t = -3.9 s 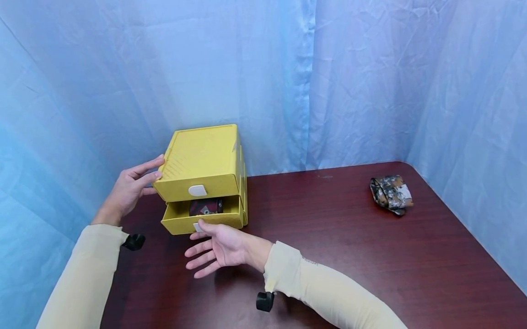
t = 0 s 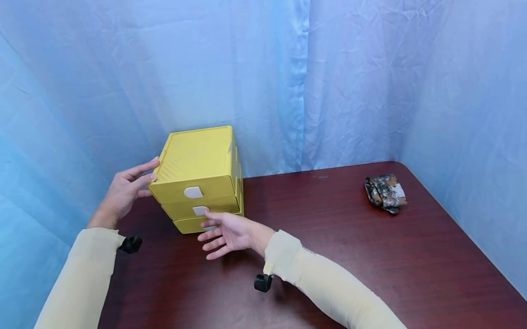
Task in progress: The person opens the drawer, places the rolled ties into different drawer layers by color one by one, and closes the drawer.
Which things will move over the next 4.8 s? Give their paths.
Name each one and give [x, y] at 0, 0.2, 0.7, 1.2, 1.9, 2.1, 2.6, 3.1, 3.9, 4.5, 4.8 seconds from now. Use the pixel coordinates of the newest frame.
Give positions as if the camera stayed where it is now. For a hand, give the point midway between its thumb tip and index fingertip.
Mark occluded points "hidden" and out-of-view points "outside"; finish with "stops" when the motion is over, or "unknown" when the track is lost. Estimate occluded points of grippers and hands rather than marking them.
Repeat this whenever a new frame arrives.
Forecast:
right hand: [207, 218] [209, 224] [215, 227] [214, 225] [211, 223] [211, 224] [212, 224] [212, 227] [211, 238] [208, 249] [207, 254]

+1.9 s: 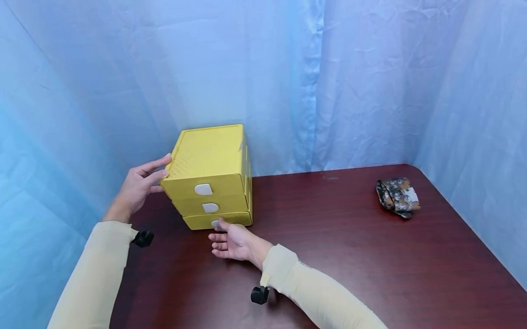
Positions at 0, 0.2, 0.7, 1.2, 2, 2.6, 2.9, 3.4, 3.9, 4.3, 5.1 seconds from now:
yellow drawer with white handle: [216, 221] [215, 222] [215, 221] [214, 223] [214, 228] [212, 232] [212, 235] [213, 237] stops
right hand: [220, 221] [220, 222] [220, 223] [220, 225] [219, 236] [216, 247] [216, 252] [216, 257] [216, 257] [216, 258] [217, 262]

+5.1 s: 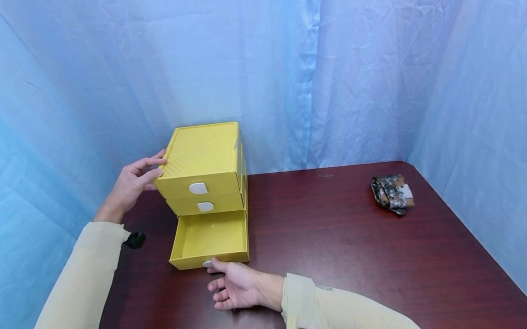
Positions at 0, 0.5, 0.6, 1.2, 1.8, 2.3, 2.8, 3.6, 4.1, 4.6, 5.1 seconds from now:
right hand: [213, 263] [212, 267] [213, 268] [212, 269] [217, 293] [270, 246] [322, 198] [385, 161] [396, 173] [392, 178] [389, 183]

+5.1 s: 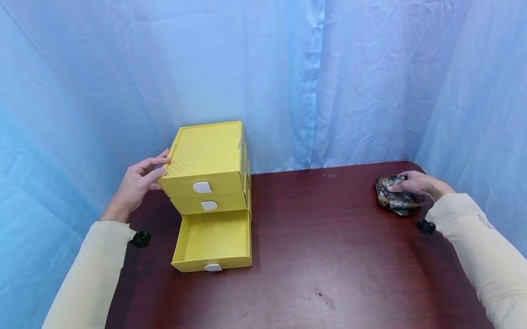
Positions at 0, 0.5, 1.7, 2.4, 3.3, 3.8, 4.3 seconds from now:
rolled brown floral tie: [398, 196] [398, 195] [393, 195] [390, 195] [370, 197] [356, 198] [348, 199]
right hand: [395, 183] [396, 181] [390, 182] [386, 182] [366, 182] [355, 181] [348, 182]

